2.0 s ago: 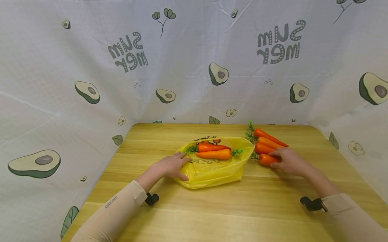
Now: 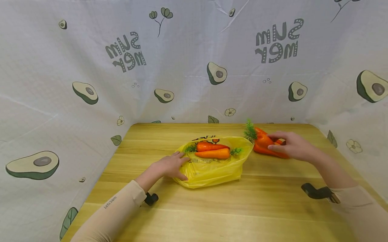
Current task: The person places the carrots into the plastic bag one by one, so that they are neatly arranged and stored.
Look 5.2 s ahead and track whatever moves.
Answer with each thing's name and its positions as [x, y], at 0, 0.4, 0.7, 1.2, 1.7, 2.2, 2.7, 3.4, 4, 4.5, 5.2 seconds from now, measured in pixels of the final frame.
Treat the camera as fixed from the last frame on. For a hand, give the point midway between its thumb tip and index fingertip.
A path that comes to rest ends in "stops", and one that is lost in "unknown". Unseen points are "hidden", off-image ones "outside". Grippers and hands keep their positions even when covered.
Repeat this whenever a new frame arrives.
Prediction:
orange carrot with green top: [268, 143] [260, 138] [252, 134] [237, 131] [220, 136] [208, 144] [206, 151] [208, 157] stops
right hand: [275, 143] [267, 139] [258, 135] [242, 131] [225, 136] [214, 143] [211, 152] [214, 158] stops

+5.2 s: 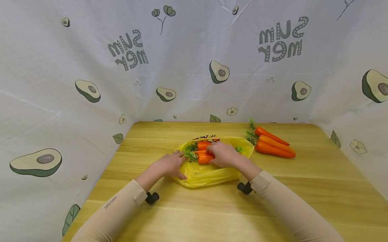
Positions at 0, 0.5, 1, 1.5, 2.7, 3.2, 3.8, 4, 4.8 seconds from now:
orange carrot with green top: [273, 150] [273, 150] [273, 150] [273, 150] [273, 150] [263, 146] [263, 146] stops
right hand: [215, 160] [215, 160] [220, 152] [236, 142] [265, 141] [266, 146] [268, 147] stops

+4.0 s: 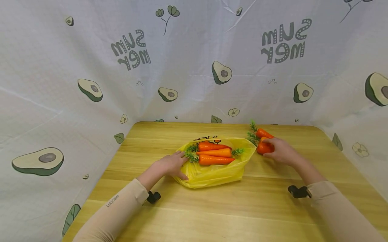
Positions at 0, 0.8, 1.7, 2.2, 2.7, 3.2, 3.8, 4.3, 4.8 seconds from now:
orange carrot with green top: [267, 148] [265, 150] [271, 150] [276, 148] [276, 143] [267, 138] [252, 139] [236, 142] [224, 147]
right hand: [270, 149] [269, 151] [271, 148] [276, 140] [276, 133] [273, 125] [262, 124] [247, 128] [231, 137]

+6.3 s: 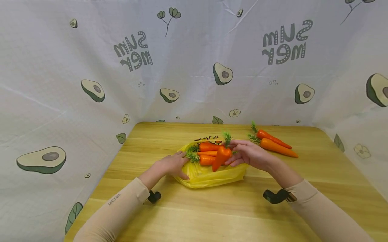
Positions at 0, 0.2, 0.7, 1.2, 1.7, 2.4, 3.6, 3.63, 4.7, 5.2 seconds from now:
orange carrot with green top: [221, 157] [222, 158] [223, 157] [223, 156] [216, 159] [218, 163] [216, 166] stops
right hand: [235, 147] [235, 147] [236, 149] [235, 150] [230, 156] [235, 154] [230, 166] [231, 166] [236, 166] [236, 164]

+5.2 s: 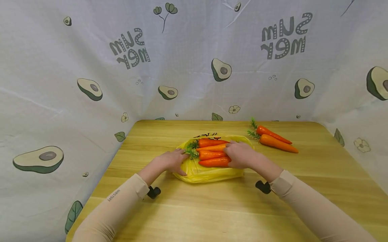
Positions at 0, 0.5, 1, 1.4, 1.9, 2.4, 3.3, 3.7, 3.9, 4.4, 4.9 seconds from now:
right hand: [236, 161] [235, 161] [238, 162] [238, 164] [235, 161] [233, 152] [238, 170] [243, 181] [237, 179] [239, 182] [240, 172]

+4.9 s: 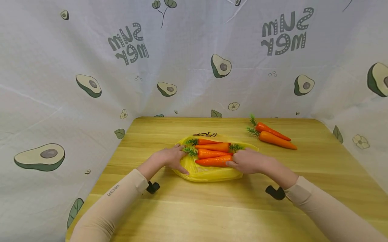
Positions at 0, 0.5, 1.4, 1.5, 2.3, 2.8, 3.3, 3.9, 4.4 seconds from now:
lighter orange carrot with green top: [276, 140] [276, 140] [276, 140] [276, 140] [276, 140] [264, 137] [267, 137] stops
right hand: [241, 169] [238, 173] [248, 139] [251, 136] [268, 130] [271, 133] [277, 137] stops

